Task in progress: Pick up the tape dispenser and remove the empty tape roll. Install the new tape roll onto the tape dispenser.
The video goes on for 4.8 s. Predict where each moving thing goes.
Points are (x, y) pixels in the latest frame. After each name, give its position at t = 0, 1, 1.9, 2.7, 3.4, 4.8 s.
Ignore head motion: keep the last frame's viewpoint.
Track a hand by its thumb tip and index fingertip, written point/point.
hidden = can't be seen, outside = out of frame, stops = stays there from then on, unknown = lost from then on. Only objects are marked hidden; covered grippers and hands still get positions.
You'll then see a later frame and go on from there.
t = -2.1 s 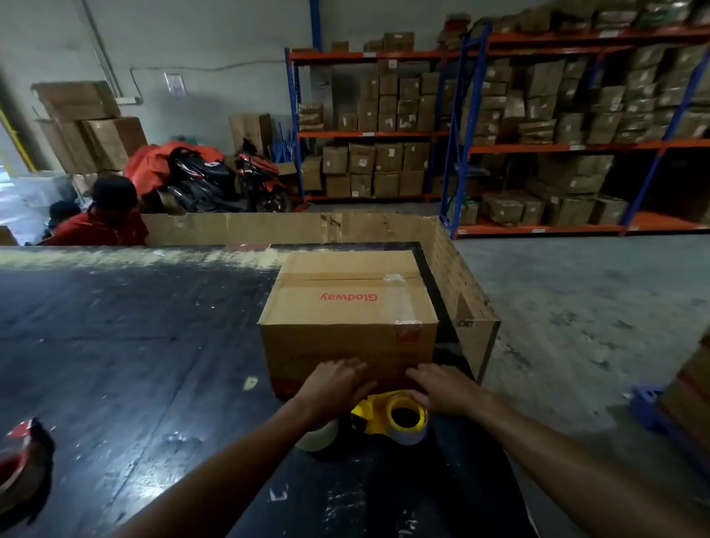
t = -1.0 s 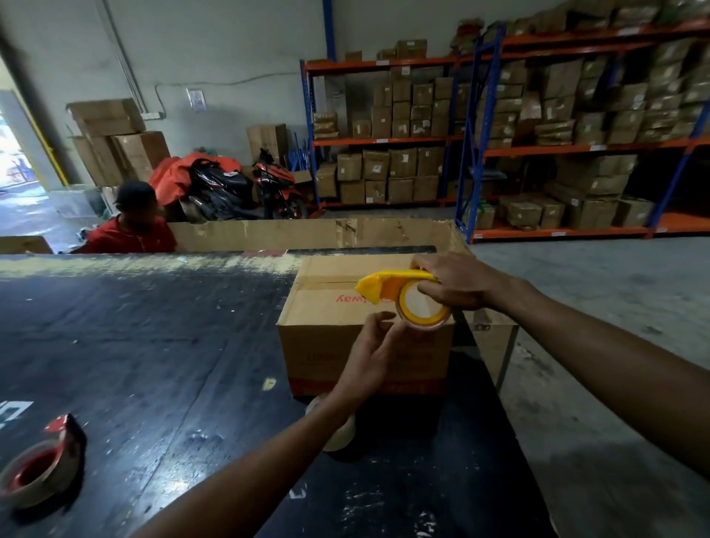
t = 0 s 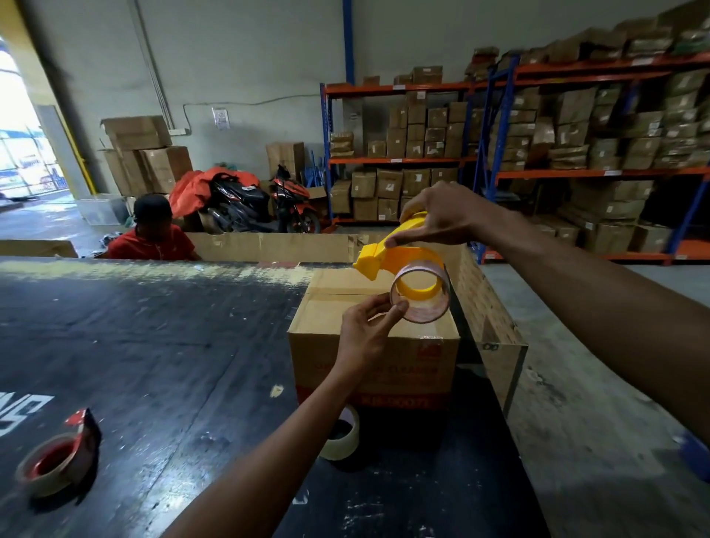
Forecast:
yellow tape dispenser: (397, 264) (404, 267) (370, 286) (363, 273) (389, 272) (404, 266)
empty white tape core: (420, 293) (424, 431) stops
full roll of clear tape: (338, 434) (338, 434) (334, 407) (359, 294) (397, 292) (415, 286)
left hand: (401, 306)/(397, 298) (409, 424)/(399, 449) (367, 434)/(340, 391) (404, 325)/(353, 274) (397, 328)/(369, 285) (386, 293)/(399, 296)
right hand: (386, 240)/(401, 223) (393, 244)/(410, 232) (358, 266)/(387, 256) (365, 239)/(388, 245) (399, 275)/(397, 255) (414, 274)/(411, 247)

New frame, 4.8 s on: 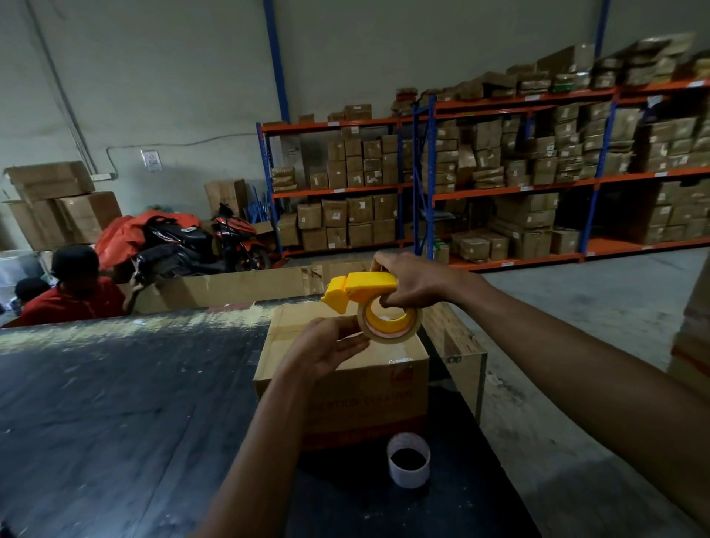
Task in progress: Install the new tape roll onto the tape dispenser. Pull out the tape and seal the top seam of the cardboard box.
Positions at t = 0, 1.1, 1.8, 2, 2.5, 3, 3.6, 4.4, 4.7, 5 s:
yellow tape dispenser: (369, 295) (376, 298) (399, 308) (403, 310) (402, 295) (393, 292) (391, 325) (383, 328) (381, 331) (381, 333)
full roll of clear tape: (389, 316) (396, 321) (417, 333) (420, 335) (414, 320) (405, 319) (409, 355) (403, 349) stops
left hand: (354, 324)/(368, 325) (353, 307)/(363, 313) (370, 304)/(373, 312) (380, 304)/(385, 310) (384, 281)/(390, 291) (380, 282)/(387, 285) (383, 297)/(382, 302) (386, 309)/(386, 310) (385, 310)/(383, 312) (379, 307)/(375, 298)
right hand: (379, 301)/(373, 275) (387, 305)/(360, 264) (401, 316)/(388, 274) (403, 318)/(396, 278) (407, 301)/(404, 266) (394, 299)/(398, 264) (391, 322)/(398, 304) (376, 312)/(397, 314) (374, 313)/(391, 313) (372, 313)/(391, 312)

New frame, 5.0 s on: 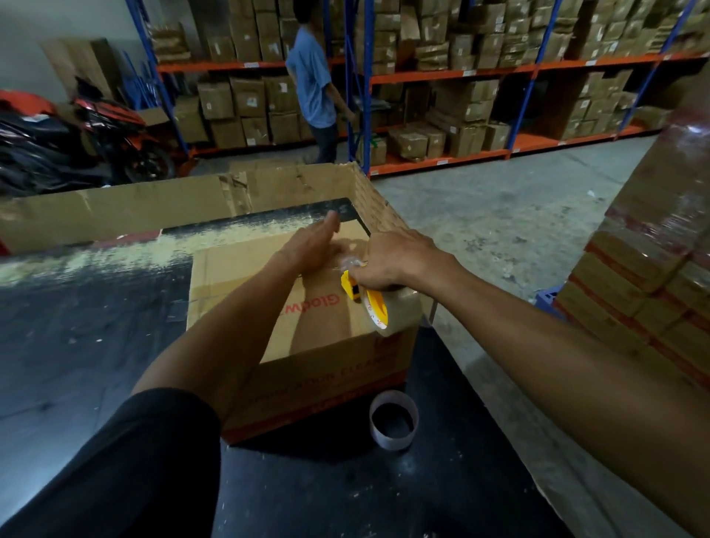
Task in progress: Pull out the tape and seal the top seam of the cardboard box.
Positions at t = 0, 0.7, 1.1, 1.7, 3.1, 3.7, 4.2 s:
yellow tape dispenser: (363, 294) (363, 294) (363, 294) (372, 311) (402, 360) (393, 438) (325, 476)
full roll of clear tape: (390, 308) (391, 306) (391, 306) (403, 324) (435, 391) (428, 453) (354, 488)
left hand: (345, 244)/(337, 232) (342, 282)/(351, 255) (343, 278)/(352, 256) (345, 274)/(352, 252) (371, 292)/(349, 256) (370, 291)/(349, 254) (294, 288)/(278, 263)
right hand: (348, 266)/(373, 262) (349, 270)/(373, 265) (350, 271)/(374, 259) (362, 288)/(382, 273) (386, 333)/(428, 336) (386, 422)/(401, 421) (339, 470)/(324, 447)

